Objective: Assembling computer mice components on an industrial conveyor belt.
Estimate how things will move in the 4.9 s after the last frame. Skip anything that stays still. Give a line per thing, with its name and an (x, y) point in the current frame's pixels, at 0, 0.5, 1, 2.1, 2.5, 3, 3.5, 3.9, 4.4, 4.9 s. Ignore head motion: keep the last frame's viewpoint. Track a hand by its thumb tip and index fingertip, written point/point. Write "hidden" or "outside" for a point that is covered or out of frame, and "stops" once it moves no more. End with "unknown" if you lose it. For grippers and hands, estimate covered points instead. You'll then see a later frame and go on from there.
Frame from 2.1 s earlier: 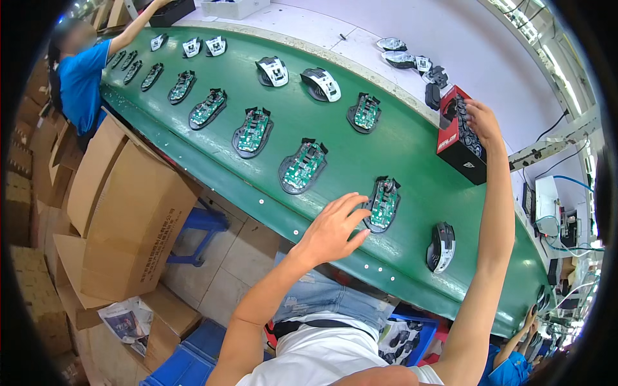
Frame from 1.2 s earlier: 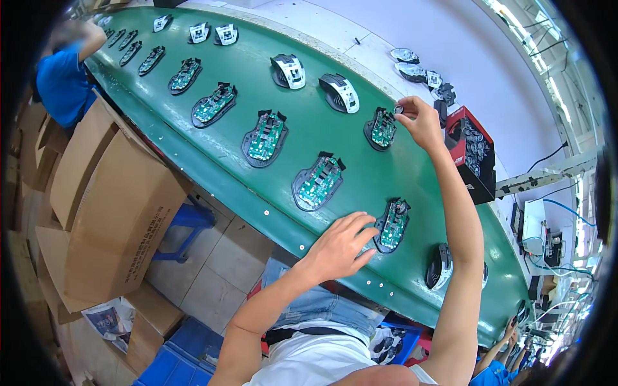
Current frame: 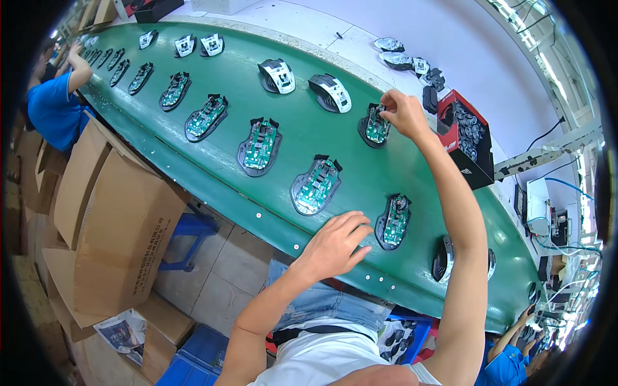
small black scroll wheel: hidden hidden hidden hidden hidden (463, 120) (349, 198) (322, 196) (333, 165) (322, 168)
left hand: (367, 249)/(371, 231) (368, 246)/(372, 229) (363, 243)/(365, 228) (307, 207)/(309, 192) (300, 201)/(298, 185) (298, 200)/(298, 183) (339, 197)/(342, 180) (325, 188)/(320, 179) (306, 197)/(301, 172) (311, 214)/(313, 188)
right hand: (383, 114)/(384, 101) (389, 112)/(389, 102) (382, 107)/(382, 93) (441, 126)/(444, 128) (458, 120)/(464, 125) (446, 119)/(460, 115) (351, 197)/(365, 185) (335, 191)/(331, 170) (338, 169)/(338, 150) (327, 172)/(326, 151)

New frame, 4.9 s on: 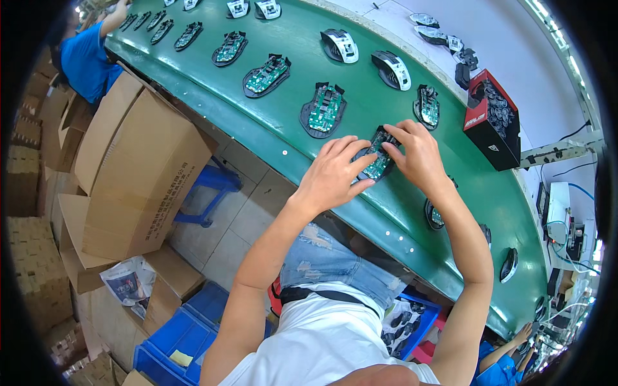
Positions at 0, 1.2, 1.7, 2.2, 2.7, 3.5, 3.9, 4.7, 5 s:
small black scroll wheel: (388, 138) (382, 132) (381, 131) (382, 128) (383, 128) (377, 126) stops
small black scroll wheel: hidden hidden hidden hidden hidden hidden hidden (447, 69) (334, 86)
left hand: (369, 182)/(375, 157) (361, 182)/(372, 157) (363, 185)/(368, 155) (364, 185)/(368, 155) (365, 183)/(370, 153) (358, 167)/(360, 139) (311, 130)/(310, 122) (311, 131)/(307, 106) (318, 139)/(320, 114)
right hand: (387, 144)/(388, 124) (385, 141)/(387, 126) (382, 139)/(381, 122) (381, 138)/(381, 128) (388, 133)/(388, 116) (484, 85)/(484, 78) (471, 116)/(471, 119) (448, 68)/(449, 57) (332, 93)/(335, 77)

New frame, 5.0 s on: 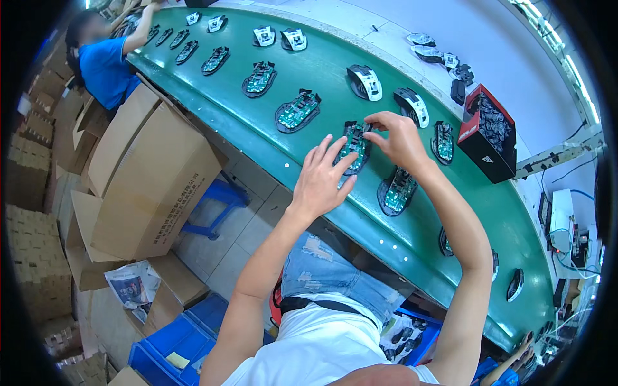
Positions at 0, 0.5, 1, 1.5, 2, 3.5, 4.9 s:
black and silver mouse top shell: (412, 106) (412, 106) (412, 106) (412, 106) (412, 106) (412, 106) (499, 226)
small black scroll wheel: (368, 128) (359, 124) (356, 132) (355, 128) (355, 128) (356, 129) (376, 129)
left hand: (352, 177)/(355, 155) (350, 177)/(354, 155) (348, 177)/(351, 156) (345, 177)/(350, 155) (344, 178)/(351, 156) (345, 170)/(354, 134) (346, 177)/(358, 131)
right hand: (366, 135)/(369, 119) (358, 129)/(360, 116) (359, 139)/(358, 124) (358, 137)/(361, 120) (356, 133)/(359, 123) (362, 136)/(364, 124) (491, 226)/(506, 209)

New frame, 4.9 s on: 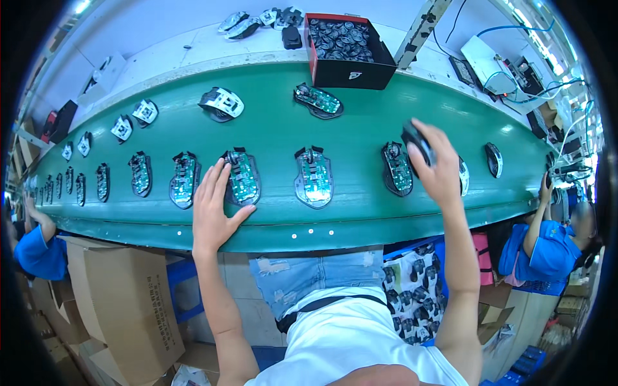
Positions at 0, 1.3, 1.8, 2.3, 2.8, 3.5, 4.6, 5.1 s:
black and silver mouse top shell: (418, 144) (401, 163) (396, 158) stops
black and silver mouse top shell: (221, 103) (221, 103) (221, 103) (226, 89) (328, 67) (331, 88) (423, 154) (427, 152)
left hand: (250, 207)/(228, 164) (251, 201)/(235, 161) (247, 200)/(233, 164) (246, 191)/(231, 172) (240, 192)/(227, 177) (236, 194)/(224, 178) (224, 199)/(216, 182) (225, 199)/(216, 184)
right hand: (412, 148)/(416, 121) (408, 132)/(414, 116) (394, 117)/(396, 99) (222, 96)/(218, 76) (325, 78)/(318, 54) (323, 95)/(332, 72) (370, 135)/(371, 114) (380, 158)/(379, 136)

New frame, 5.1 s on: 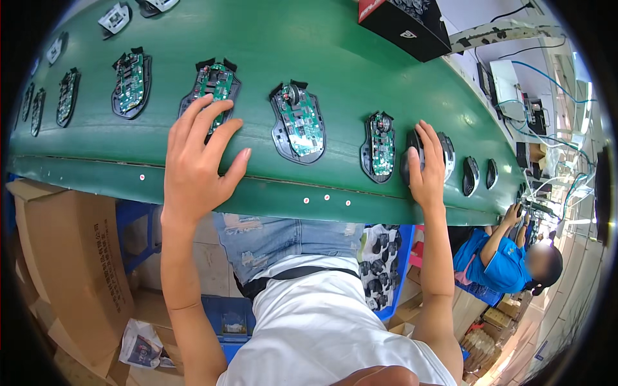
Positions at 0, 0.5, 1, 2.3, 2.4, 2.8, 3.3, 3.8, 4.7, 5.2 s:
black and silver mouse top shell: (411, 156) (411, 156) (427, 142) (428, 151) stops
black and silver mouse top shell: (157, 5) (157, 5) (157, 5) (157, 5) (157, 5) (157, 5) (157, 5) (150, 4) (383, 136) (383, 140)
left hand: (240, 149)/(236, 125) (222, 142)/(218, 124) (213, 140)/(214, 122) (197, 142)/(196, 121) (200, 141)/(200, 120) (198, 127)/(198, 110) (192, 123)/(189, 111) (190, 127)/(186, 116) (172, 137)/(167, 122) (166, 140)/(163, 124)
right hand: (414, 149)/(419, 127) (431, 125)/(443, 106) (409, 139)/(425, 119) (435, 148)/(448, 136) (440, 137)/(455, 124) outside outside (146, 20)/outside (374, 145)/(392, 115) (390, 130)/(404, 112)

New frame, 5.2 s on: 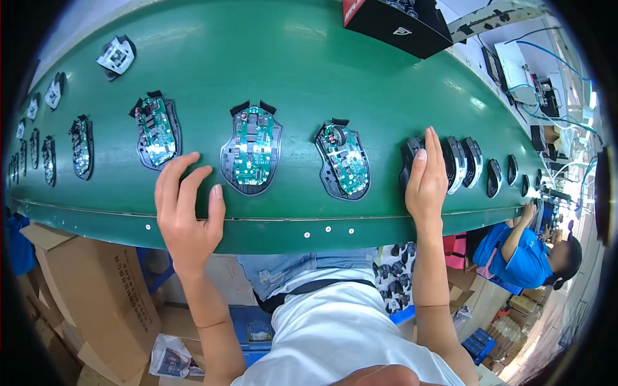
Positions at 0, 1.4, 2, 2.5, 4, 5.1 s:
black and silver mouse top shell: (413, 162) (416, 156) (427, 172) stops
black and silver mouse top shell: (116, 56) (116, 56) (135, 47) (362, 144) (360, 142) (362, 147)
left hand: (209, 187)/(204, 172) (210, 180)/(201, 165) (227, 185)/(217, 175) (220, 192)/(209, 177) (210, 194)/(201, 179) (208, 195)/(199, 183)
right hand: (420, 152)/(430, 132) (412, 158)/(425, 130) (122, 57)/(128, 36) (353, 141)/(348, 98) (356, 147)/(367, 109) (357, 154)/(370, 121)

